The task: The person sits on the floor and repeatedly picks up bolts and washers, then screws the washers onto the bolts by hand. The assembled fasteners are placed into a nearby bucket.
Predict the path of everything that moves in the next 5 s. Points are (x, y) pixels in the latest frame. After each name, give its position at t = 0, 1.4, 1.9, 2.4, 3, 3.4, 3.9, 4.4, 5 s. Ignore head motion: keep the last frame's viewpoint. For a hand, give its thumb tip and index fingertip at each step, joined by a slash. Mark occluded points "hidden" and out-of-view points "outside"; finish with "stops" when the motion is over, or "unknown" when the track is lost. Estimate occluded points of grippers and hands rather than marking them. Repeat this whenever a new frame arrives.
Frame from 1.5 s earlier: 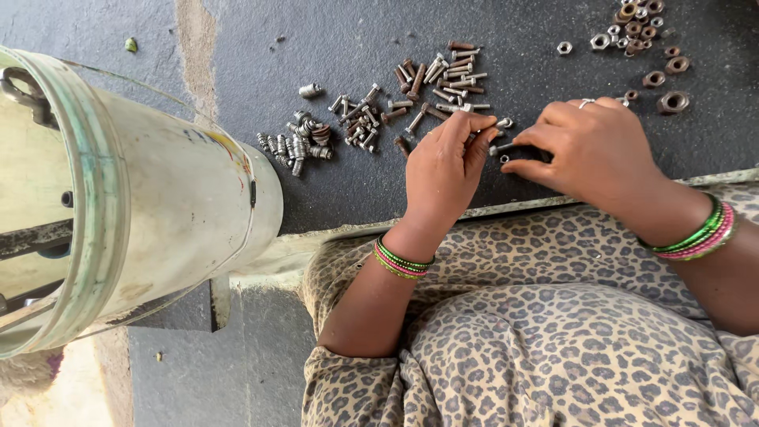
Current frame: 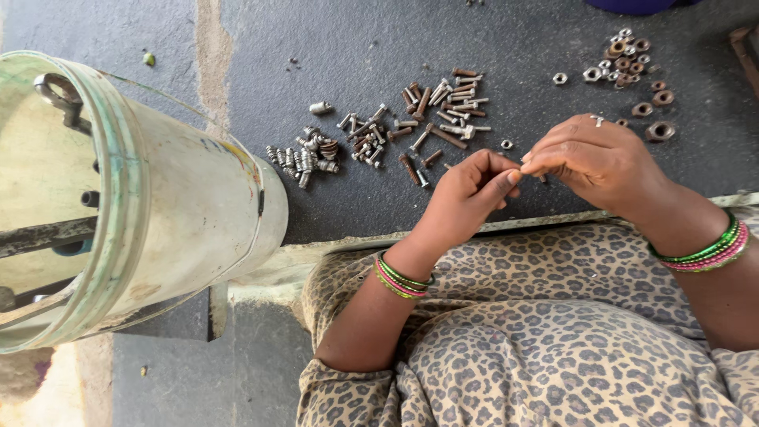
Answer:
left hand: (515, 175)/(516, 176) (379, 136)/(369, 131) (430, 145)/(422, 138) (521, 171)/(522, 157) (519, 177)/(520, 166) (517, 173)/(520, 158) (516, 172)/(516, 157) (523, 179)/(525, 165) (523, 176)/(521, 159)
right hand: (535, 170)/(527, 166) (634, 79)/(619, 75) (605, 105)/(621, 87) (545, 169)/(542, 150) (537, 171)/(532, 155) (531, 178)/(536, 158) (533, 169)/(526, 151) (525, 172)/(546, 163) (536, 170)/(525, 148)

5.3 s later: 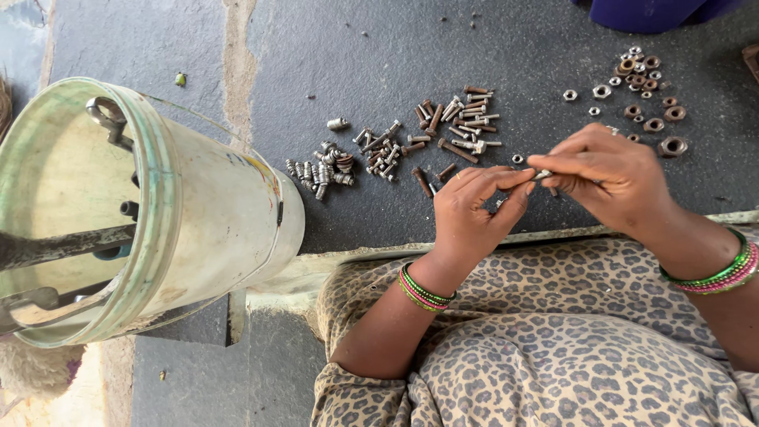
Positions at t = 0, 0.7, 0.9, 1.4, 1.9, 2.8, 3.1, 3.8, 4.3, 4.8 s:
short steel bolt: (538, 177) (540, 181) (541, 180) (525, 171) (509, 161) hidden hidden hidden hidden hidden
silver hex nut: (546, 173) (547, 179) (548, 178) (532, 168) (516, 159) hidden hidden hidden hidden hidden
short rusty bolt: hidden hidden hidden hidden hidden hidden hidden hidden (515, 171) (532, 177)
small shiny hex nut: (594, 111) (594, 111) (594, 111) (594, 111) hidden hidden (589, 121) (558, 136) (525, 172) (540, 173)
left hand: (530, 186)/(528, 172) (530, 190)/(531, 178) (531, 189)/(530, 175) (539, 197)/(537, 187) (501, 170)/(498, 153) (384, 136)/(381, 130) (405, 128)/(405, 120) (476, 143)/(465, 133) (514, 178)/(495, 168) (526, 184)/(494, 192)
right hand: (547, 186)/(538, 162) (545, 188)/(546, 174) (541, 190)/(549, 173) (548, 186)/(567, 191) (605, 146)/(561, 107) (590, 126)/(595, 110) (583, 131)/(585, 116) (554, 147)/(552, 130) (538, 178)/(528, 163) (539, 189)/(544, 173)

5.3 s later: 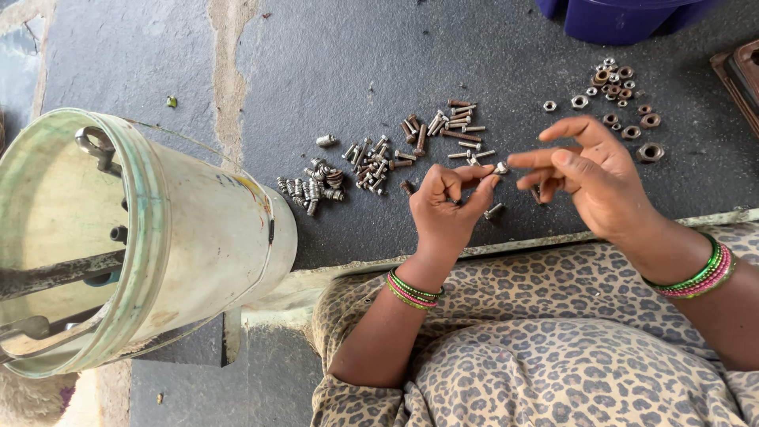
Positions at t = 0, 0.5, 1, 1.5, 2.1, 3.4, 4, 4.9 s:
long steel bolt: (460, 155) (460, 155) (460, 155) (477, 165) (497, 176) (511, 188) (391, 167) hidden
steel hex nut: hidden hidden hidden hidden (519, 180) (519, 187) (390, 162) hidden
left hand: (491, 179)/(459, 195) (492, 175)/(461, 192) (351, 162)/(352, 158) (454, 158)/(468, 136) (496, 182)/(491, 167) (511, 197)/(504, 188) (390, 157)/(385, 150) (459, 176)/(478, 159)
right hand: (563, 154)/(549, 139) (586, 145)/(582, 127) (610, 104)/(597, 96) (584, 123)/(595, 121) (518, 194)/(519, 176) (514, 196)/(532, 186) (645, 90)/(648, 86) (619, 112)/(630, 104)

